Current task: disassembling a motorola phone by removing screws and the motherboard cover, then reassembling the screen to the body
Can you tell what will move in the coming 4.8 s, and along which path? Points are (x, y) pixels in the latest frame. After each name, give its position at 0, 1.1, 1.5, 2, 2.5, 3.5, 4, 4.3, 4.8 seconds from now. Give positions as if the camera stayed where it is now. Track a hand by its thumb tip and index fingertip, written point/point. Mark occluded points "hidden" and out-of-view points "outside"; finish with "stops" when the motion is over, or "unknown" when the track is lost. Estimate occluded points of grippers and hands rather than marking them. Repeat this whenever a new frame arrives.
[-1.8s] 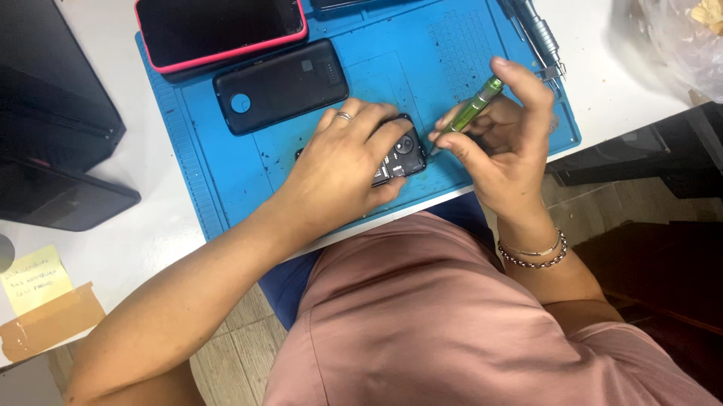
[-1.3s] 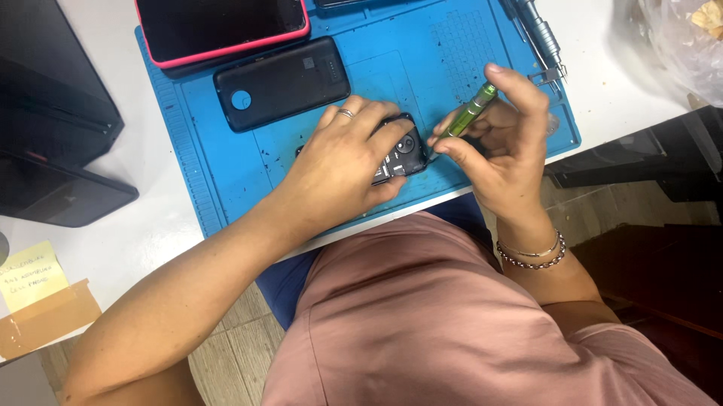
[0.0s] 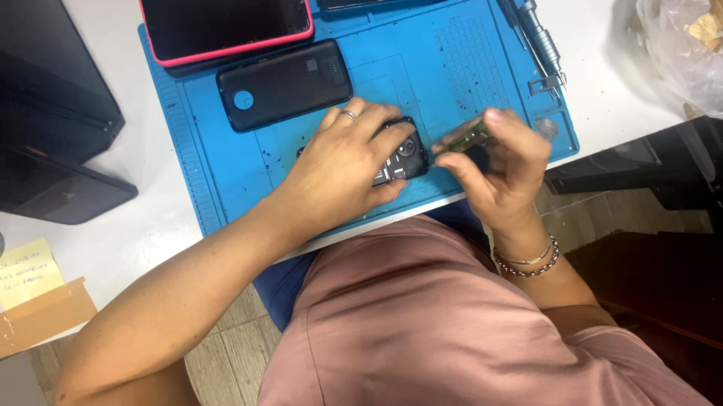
right hand: (437, 158)/(489, 119) (471, 150)/(502, 119) (460, 156)/(474, 109) (442, 158)/(473, 110) (441, 159)/(473, 110) (446, 163)/(473, 106) (444, 163)/(473, 113) (434, 169)/(477, 109) (447, 163)/(470, 116)

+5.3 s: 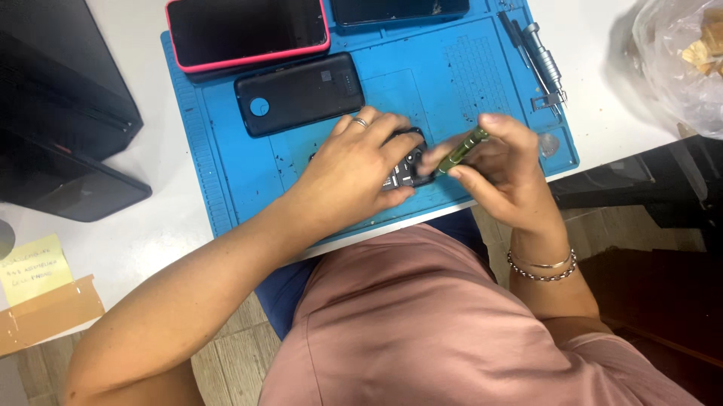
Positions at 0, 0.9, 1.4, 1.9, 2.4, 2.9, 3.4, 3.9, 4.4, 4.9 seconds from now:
green precision screwdriver: (462, 150) (463, 146) (546, 101) (546, 99) (536, 96) (538, 77) (538, 82) (532, 84) stops
black Motorola phone with exposed battery: (374, 167) (375, 167) (379, 169) (379, 169) (379, 169) (385, 194) (382, 192) (382, 192) (388, 189) (385, 166)
left hand: (409, 194)/(417, 143) (409, 194)/(417, 143) (418, 159)/(419, 108) (388, 104)/(404, 99) (378, 96)/(393, 89) (399, 159)/(374, 164) (366, 113)/(373, 109) (369, 141)/(359, 142) (380, 214)/(374, 167) (382, 184)/(386, 145)
right hand: (454, 173)/(478, 123) (452, 169)/(482, 114) (524, 107)/(617, 54) (526, 106)/(615, 53) (510, 107)/(608, 47) (500, 85)/(604, 33) (506, 83)/(605, 37) (502, 84)/(595, 42) (500, 93)/(587, 52) (499, 96)/(585, 53)

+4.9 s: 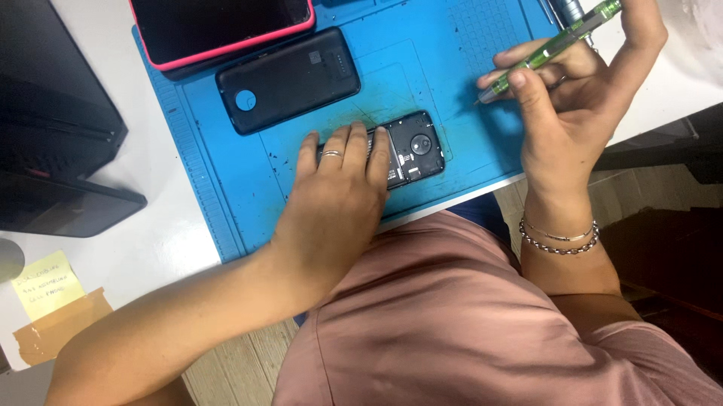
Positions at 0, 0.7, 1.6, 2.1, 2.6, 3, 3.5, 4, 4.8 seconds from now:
green precision screwdriver: (549, 51) (549, 48) (626, 48) (598, 40) (570, 41) (557, 44) (555, 45) (544, 45) (284, 126)
black Motorola phone with exposed battery: (381, 156) (346, 73) (302, 51) (383, 77) (405, 132) (398, 160) (398, 154) (403, 164) (403, 163)
left hand: (379, 175)/(381, 131) (316, 56)/(360, 74) (249, 8)/(329, 5) (357, 110)/(357, 64) (396, 180)/(393, 112) (406, 182)/(409, 165) (403, 177)/(410, 156) (428, 218)/(425, 171) (442, 251)/(438, 251)
right hand: (511, 61)/outside (513, 58)/outside (554, 53)/(639, 20) (578, 46)/(624, 32) (564, 43)/(560, 26) (569, 43)/(559, 28) (567, 47)/(556, 26) (561, 51)/(546, 30) (270, 144)/(273, 127)

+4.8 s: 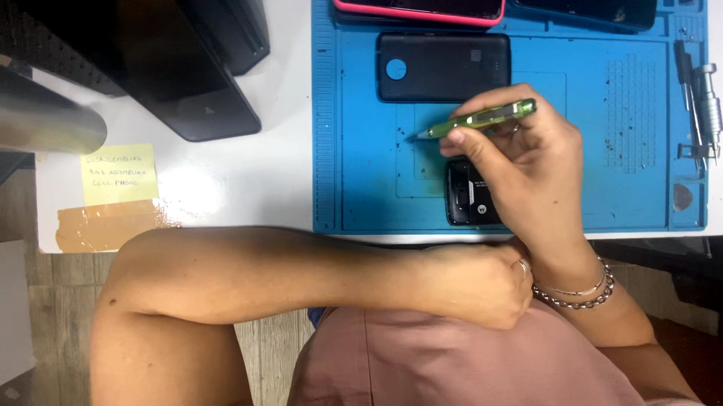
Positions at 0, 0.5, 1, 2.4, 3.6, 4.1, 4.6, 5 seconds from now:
green precision screwdriver: (474, 120) (476, 112) (462, 112) (690, 217) (686, 221) (690, 214) (690, 208) (688, 201)
left hand: (516, 286)/(508, 284) (516, 278)/(500, 285) (513, 280)/(498, 287) (565, 152)/(568, 152) (560, 126)/(557, 148) (558, 116)/(550, 134) (559, 115)/(551, 135) (564, 115)/(555, 139)
right hand: (449, 131)/(462, 116) (448, 119)/(463, 110) (438, 123)/(450, 111) (657, 208)/(677, 204) (667, 218)/(688, 212) (667, 211)/(689, 203) (672, 205)/(689, 195) (672, 200)/(683, 185)

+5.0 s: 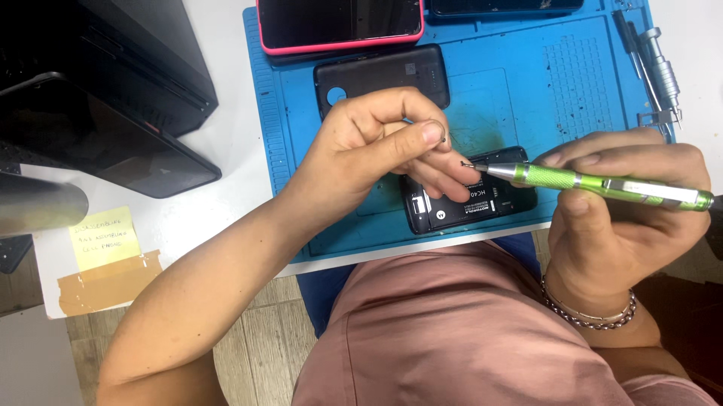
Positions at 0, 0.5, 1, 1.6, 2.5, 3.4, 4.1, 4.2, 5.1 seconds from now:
green precision screwdriver: (594, 184) (596, 170) (573, 161) (573, 173) (572, 219) (570, 221) (593, 189) (625, 181) (622, 146)
tiny black screw: (463, 164) (473, 151) (455, 152) (459, 159) (451, 182) (450, 182) hidden hidden hidden
left hand: (440, 130)/(446, 150) (417, 128)/(407, 132) (450, 150)/(456, 140) (445, 153)/(464, 143) (444, 175)/(448, 171) (447, 182)/(451, 175) (438, 141)/(468, 136) (449, 153)/(462, 140) (457, 241)/(452, 215)
right hand: (573, 187)/(593, 167) (575, 172)/(592, 151) (547, 161)/(565, 146) (546, 176)/(567, 158) (545, 218)/(567, 202) (542, 222)/(561, 206) (571, 191)/(590, 178) (610, 186)/(626, 160) (615, 139)/(603, 135)

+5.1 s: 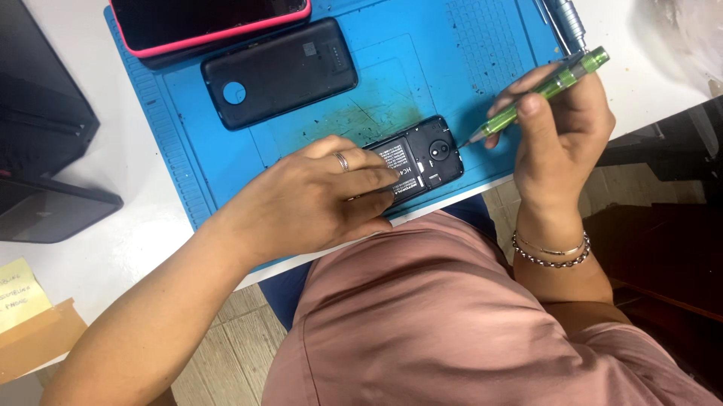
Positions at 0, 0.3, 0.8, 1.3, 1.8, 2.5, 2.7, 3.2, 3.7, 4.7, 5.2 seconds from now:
green precision screwdriver: (535, 98) (506, 130) (486, 147) (471, 157) (470, 165) (461, 167) (471, 165) (478, 167) (469, 165) (461, 167) (460, 169)
right hand: (526, 93)/(517, 89) (483, 140)/(483, 129) (456, 161)/(465, 144) (445, 181)/(495, 121) (446, 191)/(491, 130) (461, 175)/(481, 126) (447, 188)/(505, 131) (447, 188)/(509, 136) (438, 193)/(502, 138) (457, 179)/(493, 141) (456, 183)/(485, 144)

